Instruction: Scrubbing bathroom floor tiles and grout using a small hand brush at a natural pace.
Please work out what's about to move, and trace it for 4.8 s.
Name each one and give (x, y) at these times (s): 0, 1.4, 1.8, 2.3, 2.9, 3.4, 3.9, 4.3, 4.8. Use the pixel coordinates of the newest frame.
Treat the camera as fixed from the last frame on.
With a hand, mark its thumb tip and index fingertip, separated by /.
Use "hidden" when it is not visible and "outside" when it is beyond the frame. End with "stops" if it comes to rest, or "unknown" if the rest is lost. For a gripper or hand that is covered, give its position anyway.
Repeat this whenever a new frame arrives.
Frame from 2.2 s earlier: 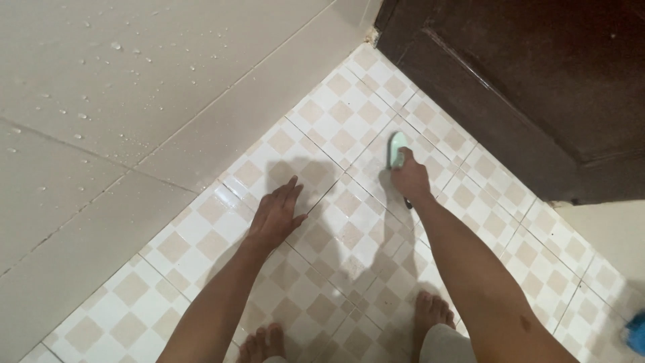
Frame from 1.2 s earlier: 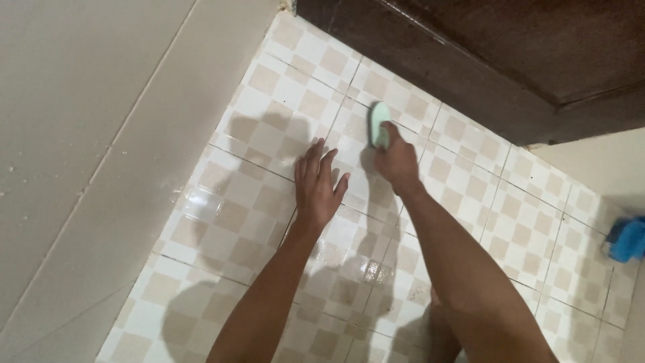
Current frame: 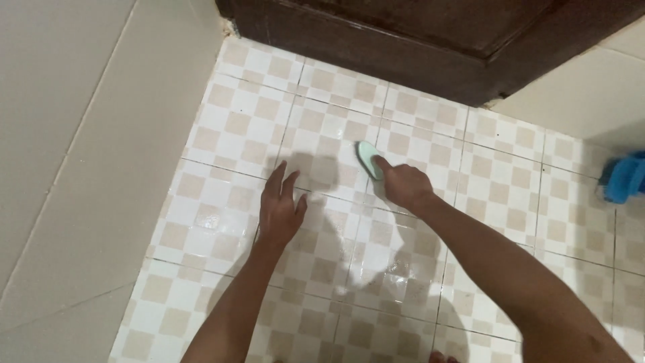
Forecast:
mint green scrub brush: (371, 163) (457, 188) (459, 206) (428, 227) (519, 221) (409, 232) (355, 294) (420, 272) (397, 276)
left hand: (302, 193)/(297, 170) (326, 257)/(319, 230) (329, 260)/(321, 233) (330, 262)/(321, 233) (334, 257)/(325, 226) (321, 265)/(306, 233) (299, 273)/(282, 243) (345, 263)/(337, 232) (312, 275)/(298, 244)
right hand: (390, 185)/(376, 160) (470, 209)/(459, 185) (469, 228)/(461, 203) (446, 245)/(429, 221) (528, 243)/(522, 217) (419, 255)/(410, 224) (382, 308)/(358, 288) (445, 293)/(421, 266) (419, 293)/(394, 270)

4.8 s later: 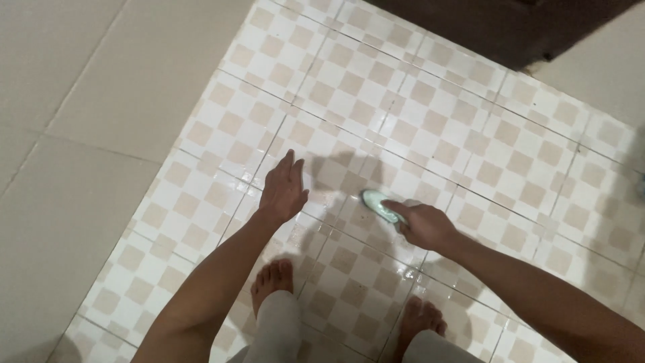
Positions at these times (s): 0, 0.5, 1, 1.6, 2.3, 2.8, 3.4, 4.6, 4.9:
mint green scrub brush: (385, 208) (307, 157) (334, 164) (294, 136) (349, 158) (291, 145) (295, 116) (298, 118) (289, 126)
left hand: (306, 190)/(300, 160) (265, 213)/(253, 183) (269, 196)/(259, 167) (275, 194)/(252, 171) (278, 197)/(254, 177) (262, 203)/(237, 178) (263, 201)/(245, 174) (270, 195)/(246, 166) (277, 192)/(256, 159)
right hand: (401, 226)/(384, 203) (328, 169)/(310, 153) (351, 179)/(335, 158) (312, 156)/(297, 132) (370, 172)/(352, 152) (306, 161)/(295, 140) (310, 125)/(300, 110) (307, 120)/(305, 111) (301, 132)/(293, 122)

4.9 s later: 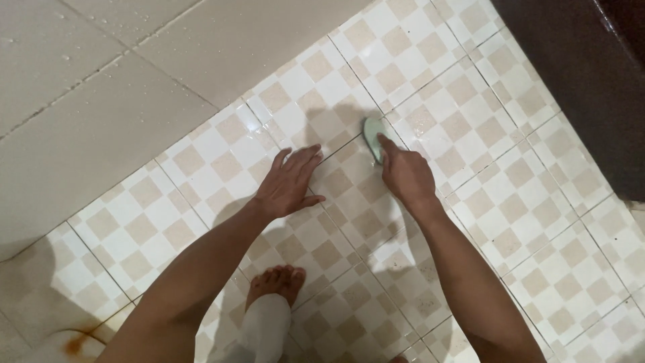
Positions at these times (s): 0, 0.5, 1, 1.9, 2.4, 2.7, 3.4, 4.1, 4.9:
mint green scrub brush: (376, 142) (417, 218) (480, 257) (504, 358) outside (516, 290) (405, 273) (324, 204) (295, 286)
left hand: (325, 199)/(322, 156) (333, 221)/(330, 173) (352, 227)/(354, 182) (439, 292)/(466, 262) (423, 246)/(425, 206) (392, 225)/(390, 185) (367, 220)/(363, 186) (307, 254)/(290, 214) (221, 284)/(204, 247)
right hand: (387, 156)/(380, 139) (431, 238)/(420, 214) (487, 280)/(484, 253) outside/(507, 361) outside (517, 304)/(522, 284) (417, 298)/(410, 269) (334, 215)/(327, 197) (314, 299)/(296, 275)

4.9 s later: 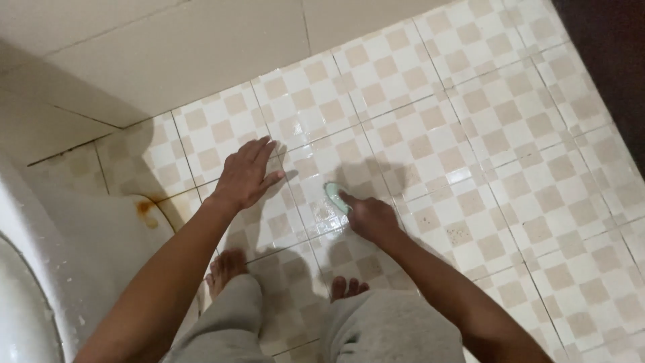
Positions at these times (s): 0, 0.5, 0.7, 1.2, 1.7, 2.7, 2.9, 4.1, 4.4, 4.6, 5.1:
mint green scrub brush: (339, 200) (344, 180) (309, 184) (372, 232) (406, 261) (336, 154) (309, 123) (350, 105) (347, 155) (399, 184) (342, 190)
left hand: (283, 173)/(276, 145) (290, 176)/(278, 153) (288, 172)/(276, 152) (346, 182)/(335, 146) (402, 193)/(395, 159) (310, 156)/(298, 136) (293, 152)/(282, 134) (280, 157)/(272, 129) (302, 150)/(295, 128) (312, 145)/(307, 121) (323, 141)/(318, 118)
right hand: (353, 212)/(341, 194) (350, 191)/(347, 175) (315, 195)/(313, 179) (386, 249)/(375, 223) (408, 285)/(408, 261) (341, 167)/(340, 148) (313, 135)/(314, 118) (355, 115)/(356, 101) (352, 167)/(353, 151) (397, 198)/(406, 181) (338, 203)/(348, 181)

